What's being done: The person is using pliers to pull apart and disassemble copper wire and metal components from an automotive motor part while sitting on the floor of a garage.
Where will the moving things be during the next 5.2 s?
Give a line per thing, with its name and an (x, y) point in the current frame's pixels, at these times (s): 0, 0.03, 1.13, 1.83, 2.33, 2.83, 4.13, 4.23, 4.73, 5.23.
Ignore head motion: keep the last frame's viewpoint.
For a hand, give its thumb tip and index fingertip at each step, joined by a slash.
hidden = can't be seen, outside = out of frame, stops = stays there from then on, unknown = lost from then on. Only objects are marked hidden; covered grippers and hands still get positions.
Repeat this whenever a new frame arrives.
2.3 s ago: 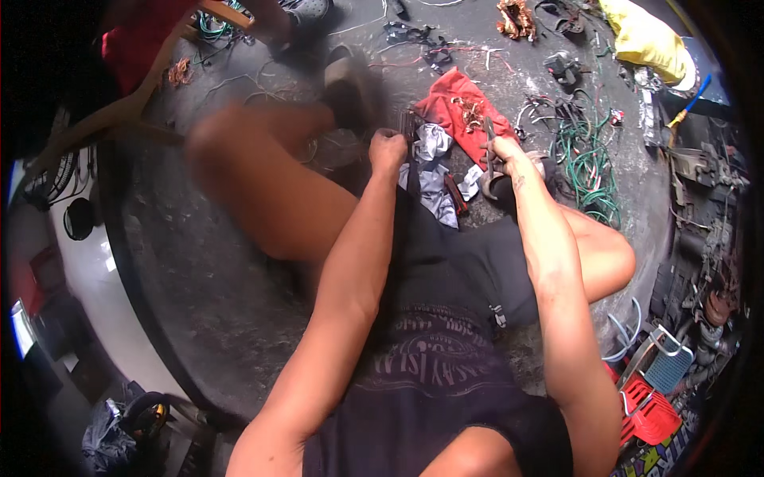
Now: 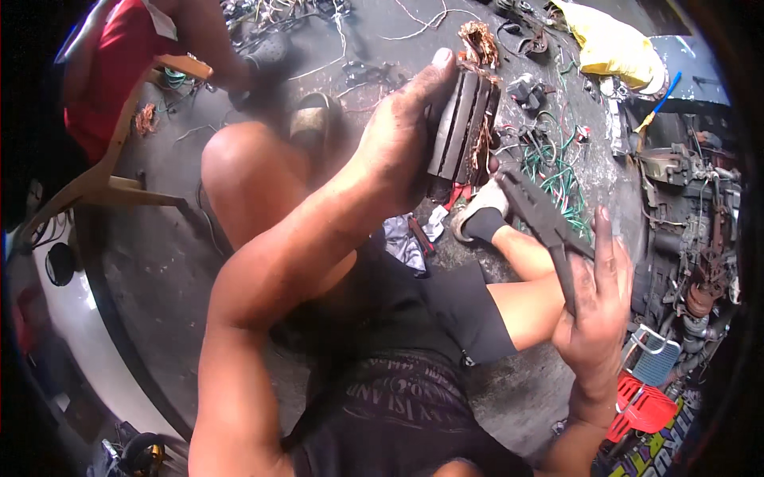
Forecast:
motor armature with copper windings: (461, 129) (458, 128) (466, 104) (442, 78) (451, 98) (475, 123) (484, 122) (488, 124) (490, 123) (475, 88)
dark metal pliers: (554, 233) (550, 238) (544, 218) (505, 241) (527, 230) (531, 242) (577, 212) (574, 207) (574, 211) (566, 162)
left hand: (440, 52)/(492, 87) (433, 51)/(488, 87) (421, 58)/(490, 85) (359, 5)/(439, 8) (523, 153)/(477, 70) (518, 212)/(512, 102) (522, 206)/(500, 100) (528, 209)/(508, 104) (525, 218)/(501, 86) (534, 105)/(501, 85)
right hand: (579, 285)/(570, 243) (579, 286)/(569, 245) (574, 282)/(569, 233) (524, 317)/(519, 267) (525, 305)/(530, 278) (525, 299)/(530, 271) (567, 299)/(568, 287) (566, 301)/(559, 280) (596, 290)/(584, 223) (584, 227)/(577, 205)

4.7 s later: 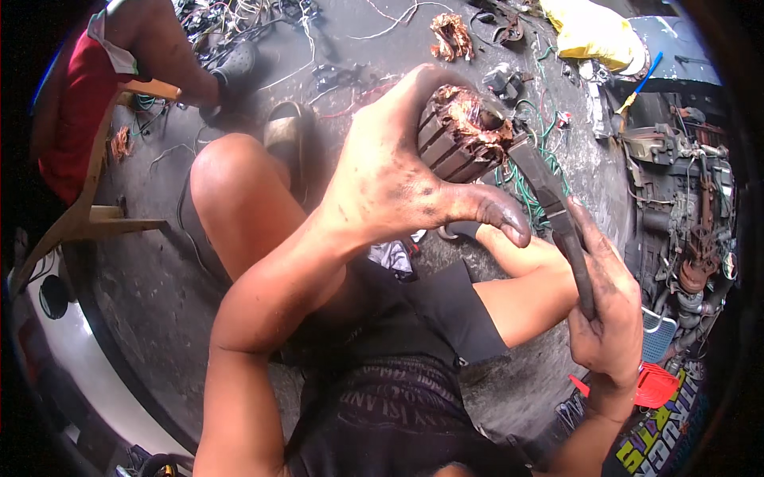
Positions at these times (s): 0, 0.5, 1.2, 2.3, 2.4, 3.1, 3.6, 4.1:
motor armature with copper windings: (463, 134) (445, 96) (450, 108) (466, 107) (467, 84) (457, 82) (459, 109) (446, 131)
dark metal pliers: (557, 215) (548, 163) (558, 209) (526, 161) (541, 190) (557, 179) (564, 196) (562, 182)
left hand: (506, 236)/(474, 89) (513, 114)/(474, 88) (508, 225)/(447, 44) (475, 49)/(492, 102) (519, 123)/(483, 56) (478, 88)/(439, 31) (440, 31)/(452, 67) (371, 23)/(454, 84)
right hand: (584, 292)/(569, 228) (569, 228)/(560, 208) (567, 263)/(560, 222) (512, 225)/(515, 194) (537, 234)/(529, 207) (578, 250)/(572, 204) (596, 259)/(594, 218) (610, 270)/(592, 207)

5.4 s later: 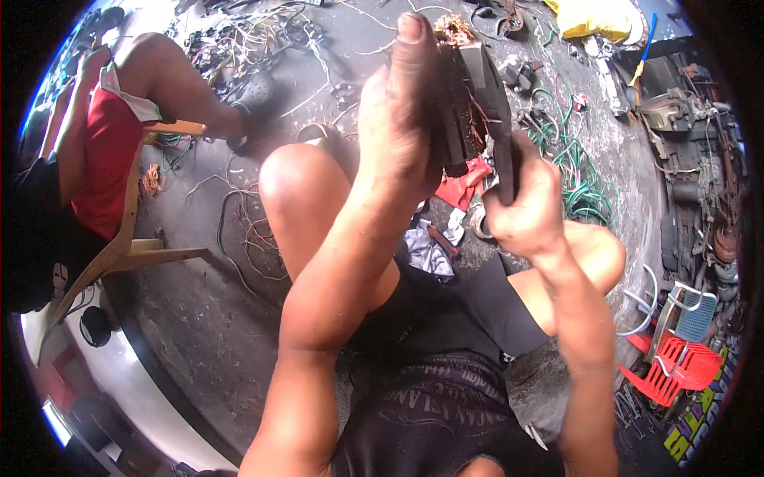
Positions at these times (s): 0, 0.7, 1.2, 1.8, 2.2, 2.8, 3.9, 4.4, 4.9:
motor armature with copper windings: (454, 110) (419, 112) (428, 141) (436, 166) (428, 157) (418, 128) (399, 157) (406, 164) (460, 216)
dark metal pliers: (495, 113) (556, 241) (548, 263) (537, 254) (516, 239) (519, 264) (493, 279) (498, 273) (538, 273)
left hand: (393, 14)/(475, 53) (468, 194)/(429, 58) (475, 243)/(440, 88) (440, 283)/(459, 97) (459, 238)/(441, 113) (482, 214)/(431, 94) (383, 245)/(429, 102) (454, 255)/(424, 129) (430, 294)/(461, 183)
right hand: (502, 179)/(498, 140) (573, 319)/(558, 290) (596, 353)/(556, 323) (594, 335)/(563, 306) (530, 299)/(545, 284) (526, 305)/(527, 298) (558, 372)/(493, 319) (542, 336)/(530, 311) (581, 317)/(592, 289)

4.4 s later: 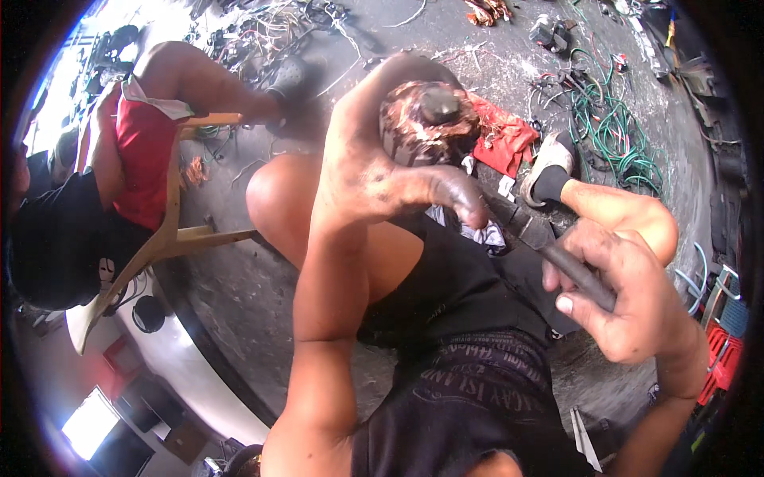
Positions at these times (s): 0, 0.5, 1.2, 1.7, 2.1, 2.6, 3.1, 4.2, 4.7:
motor armature with copper windings: (427, 123) (492, 175) (514, 272) (507, 276) (488, 280) (444, 209) (441, 210) (436, 192) (435, 196)
dark metal pliers: (540, 238) (580, 238) (569, 346) (587, 362) (579, 307) (552, 273) (548, 281) (499, 229) (490, 213)
left hand: (484, 216)/(445, 87) (467, 260)/(488, 139) (461, 278)/(499, 236) (469, 310)/(493, 279) (458, 307)/(482, 239) (473, 266)/(461, 169) (488, 276)/(457, 169) (381, 148)/(442, 144) (391, 155)/(434, 149)
right hand: (585, 311)/(573, 282) (627, 292)/(638, 259) (611, 359)/(625, 321) (640, 359)/(629, 348) (643, 341)/(624, 317) (587, 336)/(560, 307) (589, 346)/(560, 318) (508, 282)/(508, 277) (509, 244)/(512, 228)

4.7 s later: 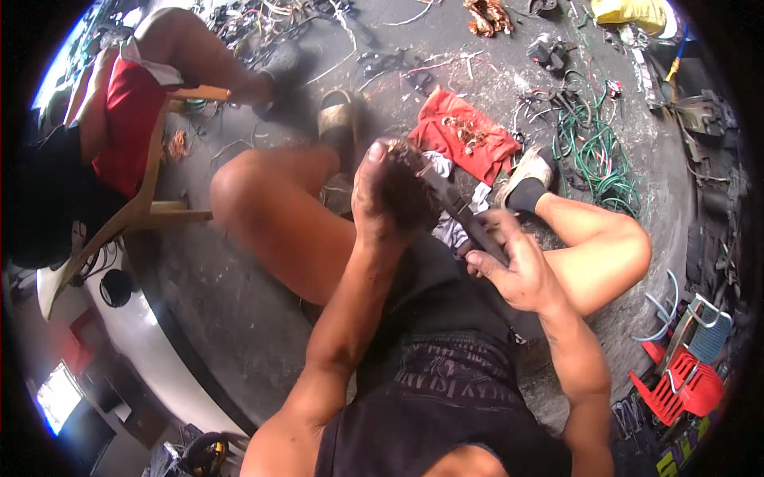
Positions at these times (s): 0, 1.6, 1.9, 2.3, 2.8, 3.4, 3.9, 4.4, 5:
motor armature with copper windings: (407, 187) (418, 179) (423, 173) (409, 175) (363, 151) (366, 167) (368, 162) (361, 163) (362, 148)
dark metal pliers: (461, 211) (464, 220) (472, 213) (486, 224) (492, 218) (440, 234) (437, 232) (417, 208) (416, 196)
left hand: (368, 141)/(412, 141) (397, 130)/(423, 137) (384, 126)/(422, 127) (377, 123)/(403, 127) (392, 125)/(365, 117) (359, 141)/(342, 131) (376, 136)/(365, 131) (354, 145)/(344, 130) (311, 145)/(342, 116)
right hand: (478, 243)/(482, 228) (455, 254)/(454, 259) (456, 244)/(454, 247) (510, 261)/(490, 235) (530, 274)/(512, 224) (454, 298)/(440, 249) (454, 301)/(443, 231) (414, 261)/(414, 231) (421, 309)/(405, 243)

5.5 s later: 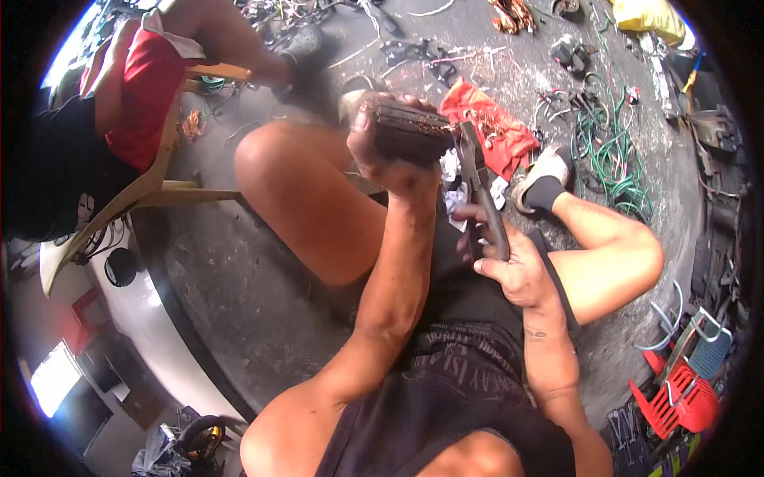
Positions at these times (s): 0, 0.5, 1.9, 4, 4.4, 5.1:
motor armature with copper windings: (408, 132) (400, 127) (400, 137) (382, 136) (402, 126) (288, 105)
dark metal pliers: (475, 181) (469, 205) (465, 191) (453, 194) (455, 165) (508, 167)
left hand: (355, 123)/(377, 100) (355, 109)/(367, 91) (337, 124)/(373, 93) (326, 133)/(364, 102) (419, 155)/(447, 145) (234, 88)/(275, 61)
right hand: (481, 265)/(464, 207) (483, 285)/(468, 221) (455, 298)/(466, 262) (441, 283)/(451, 260) (476, 288)/(483, 250) (506, 176)/(508, 175)

